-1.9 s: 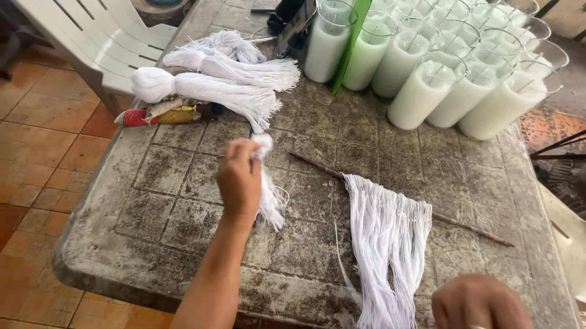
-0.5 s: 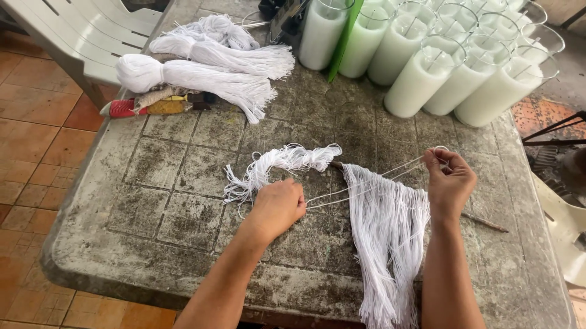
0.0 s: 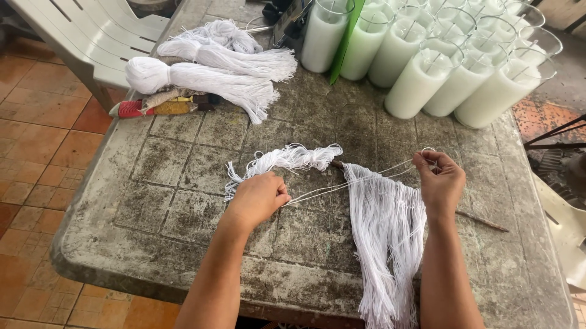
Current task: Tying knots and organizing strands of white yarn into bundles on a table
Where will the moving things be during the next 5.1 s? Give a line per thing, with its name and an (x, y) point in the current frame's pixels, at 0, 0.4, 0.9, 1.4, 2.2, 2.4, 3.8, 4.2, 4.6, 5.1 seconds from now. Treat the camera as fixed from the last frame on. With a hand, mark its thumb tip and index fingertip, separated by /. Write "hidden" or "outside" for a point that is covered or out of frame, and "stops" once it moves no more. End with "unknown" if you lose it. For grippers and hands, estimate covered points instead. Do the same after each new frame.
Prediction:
white yarn strands: (353, 183) (341, 184) (321, 194) (319, 192) (355, 164) (331, 176) (312, 193) (327, 190) (337, 189) (343, 186)
left hand: (285, 201)/(279, 206) (300, 199)/(294, 205) (313, 182)/(315, 184) (310, 185)/(308, 190) (280, 164)/(282, 163) (297, 170)/(298, 168) (325, 191)/(322, 185) (345, 210)/(331, 208) (331, 188)/(330, 189) (339, 192)/(338, 189)
right hand: (415, 155)/(420, 153) (421, 159)/(409, 169) (324, 199)/(323, 198) (322, 198)/(322, 197) (423, 160)/(423, 165) (373, 177)/(370, 172) (337, 196)/(338, 190) (348, 186)/(350, 186) (339, 196)/(340, 195) (347, 184)/(347, 194)

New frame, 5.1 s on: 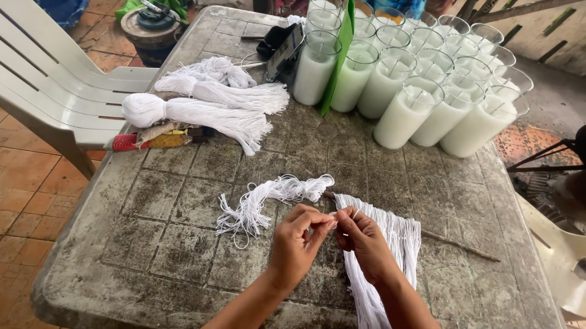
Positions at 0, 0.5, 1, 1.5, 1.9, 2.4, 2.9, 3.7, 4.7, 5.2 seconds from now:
loose tangled white yarn bundle: (269, 191) (269, 191) (269, 191) (269, 191) (269, 191) (269, 191) (269, 191) (269, 191) (269, 191) (287, 191)
white yarn strands: (335, 218) (327, 218) (327, 223) (322, 215) (325, 216) (324, 214) (318, 223) (339, 212) (361, 217) (397, 213)
left hand: (331, 225)/(330, 222) (313, 212)/(315, 215) (320, 226)/(319, 229) (313, 218)/(319, 211) (321, 227)/(322, 228) (310, 219)/(314, 223) (328, 229)/(334, 234) (331, 223)/(330, 236) (311, 223)/(311, 224) (294, 188)/(299, 185)
right hand: (340, 215)/(339, 225) (341, 215)/(343, 226) (338, 220)/(321, 224) (324, 228)/(325, 227) (330, 223)/(328, 220) (335, 214)/(337, 215) (338, 213)/(331, 210) (340, 217)/(339, 221) (437, 193)/(434, 192) (409, 202)/(394, 193)

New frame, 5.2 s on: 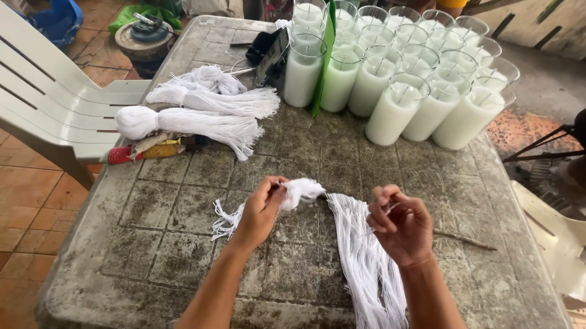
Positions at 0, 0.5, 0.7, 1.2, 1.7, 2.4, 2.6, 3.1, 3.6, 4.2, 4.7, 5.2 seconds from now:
loose tangled white yarn bundle: (280, 196) (286, 209) (288, 214) (209, 195) (261, 206) stops
white yarn strands: (386, 212) (362, 216) (347, 229) (270, 277) (316, 267) (321, 231) (322, 229) (328, 228) (327, 232) (316, 242) (332, 236) (322, 233)
left hand: (285, 192)/(290, 189) (284, 199)/(294, 196) (290, 202)/(299, 202) (183, 174)/(186, 169) (313, 220)/(330, 217) (267, 236)/(264, 232) (285, 253)/(281, 248) (280, 242)/(274, 241) (311, 229)/(312, 199) (269, 205)/(270, 205) (325, 249)/(332, 254) (315, 234)/(315, 230)
right hand: (398, 200)/(383, 192) (320, 224)/(334, 212) (309, 230)/(316, 217) outside (339, 215)/(331, 216) (383, 189)/(382, 195) (383, 188)/(382, 194) (390, 190)/(389, 177) (315, 239)/(315, 232) (360, 210)/(380, 195) (329, 229)/(325, 223) (328, 235)/(328, 231)

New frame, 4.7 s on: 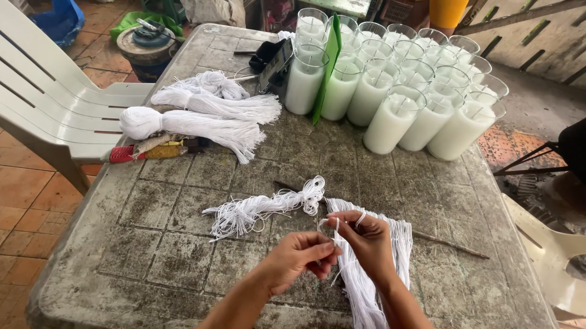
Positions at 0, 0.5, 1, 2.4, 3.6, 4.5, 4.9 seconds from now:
white yarn strands: (335, 233) (327, 229) (323, 226) (317, 221) (346, 224) (341, 235) (358, 216)
left hand: (329, 246)/(335, 251) (321, 229)/(321, 226) (318, 236)/(316, 221) (301, 219)/(309, 223) (331, 234)/(325, 230) (341, 245)/(337, 237) (314, 229)/(323, 228)
right hand: (333, 226)/(329, 220) (331, 233)/(331, 229) (336, 222)/(336, 222) (330, 220)/(332, 229) (365, 208)/(348, 200) (343, 218)/(316, 210) (407, 200)/(386, 189)

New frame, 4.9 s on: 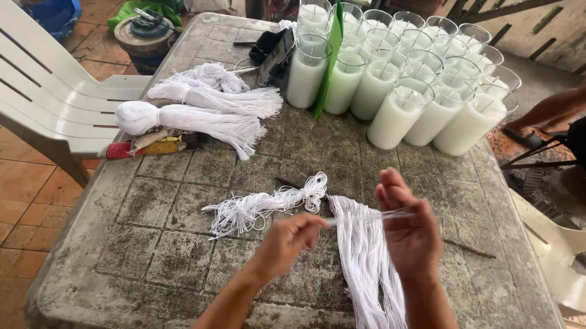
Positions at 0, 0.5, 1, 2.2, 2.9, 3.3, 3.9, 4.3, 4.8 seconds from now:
loose tangled white yarn bundle: (266, 203) (285, 205) (290, 217) (254, 213) stops
white yarn strands: (362, 218) (391, 210) (357, 216) (363, 230) (308, 240) (319, 239) (311, 237) (342, 242) (321, 211)
left hand: (316, 230)/(325, 229) (294, 203)/(297, 207) (289, 206)/(296, 219) (310, 224)/(317, 190) (288, 242)/(283, 240) (321, 254)/(307, 249) (299, 254)/(291, 247) (324, 237)/(332, 214) (296, 214)/(294, 213)
right hand: (414, 202)/(391, 189) (385, 214)/(381, 227) (331, 226)/(335, 221) (337, 230)/(341, 230) (310, 251)/(310, 237) (323, 229)/(333, 232) (313, 244)/(314, 231) (324, 237)/(324, 230) (351, 214)/(372, 196)

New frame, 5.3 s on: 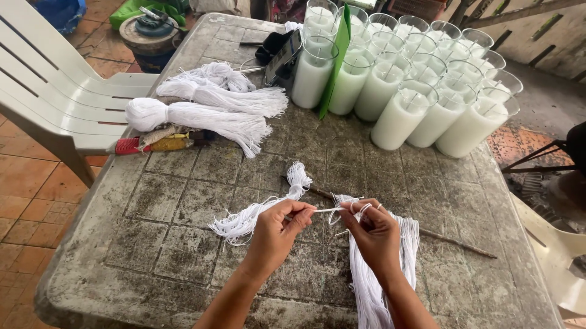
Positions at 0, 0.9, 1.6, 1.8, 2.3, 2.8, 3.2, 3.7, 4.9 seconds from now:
white yarn strands: (330, 210) (328, 225) (335, 230) (334, 241) (337, 224) (330, 222) (334, 221) (326, 222) (330, 224)
left hand: (310, 219)/(312, 211) (332, 233)/(340, 234) (330, 236)/(336, 206) (329, 239)/(340, 227) (327, 231)/(323, 231) (325, 223)/(319, 224) (330, 226)/(329, 221) (314, 219)/(315, 220) (323, 225)/(319, 228)
right hand: (343, 215)/(344, 214) (332, 230)/(328, 226) (336, 244)/(338, 240) (328, 249)/(331, 242) (346, 226)/(344, 225) (334, 228)/(335, 228) (339, 220)/(332, 222) (339, 219)/(338, 228) (336, 223)/(336, 230)

